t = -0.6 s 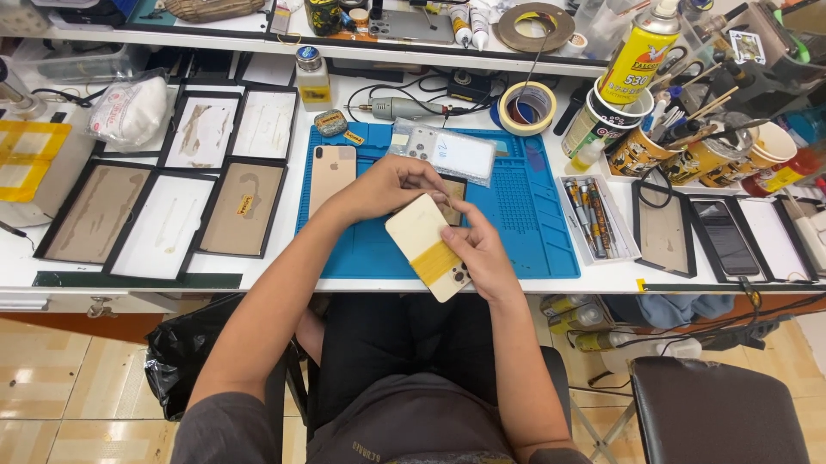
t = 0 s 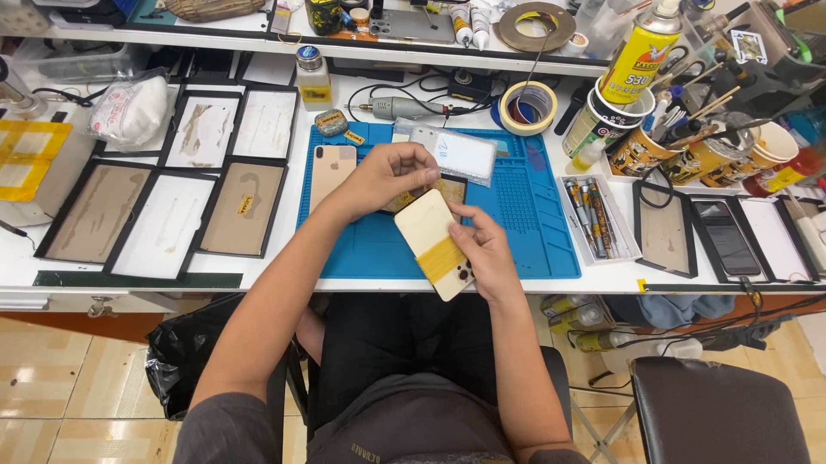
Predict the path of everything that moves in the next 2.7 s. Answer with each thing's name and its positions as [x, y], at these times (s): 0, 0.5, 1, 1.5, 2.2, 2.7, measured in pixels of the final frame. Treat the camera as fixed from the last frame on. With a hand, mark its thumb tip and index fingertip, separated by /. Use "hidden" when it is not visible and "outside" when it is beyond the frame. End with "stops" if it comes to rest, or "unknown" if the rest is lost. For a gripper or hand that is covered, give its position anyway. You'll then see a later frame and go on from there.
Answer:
gold smartphone wrapped in yellow bands: [435, 245] [471, 222] [471, 253] [436, 269] [434, 245] [449, 224]
thin yellow rubber band: [432, 184] [452, 199] [451, 258] [442, 249] [430, 235] [448, 211]
left hand: [438, 171]/[438, 171] [436, 201]/[429, 206] [442, 247]/[424, 248] [426, 209]/[436, 216] [434, 197]/[440, 193] [443, 196]/[453, 189]
right hand: [454, 224]/[448, 204] [490, 205]/[481, 197] [489, 225]/[472, 224] [441, 247]/[438, 237] [451, 221]/[448, 199] [468, 209]/[474, 187]

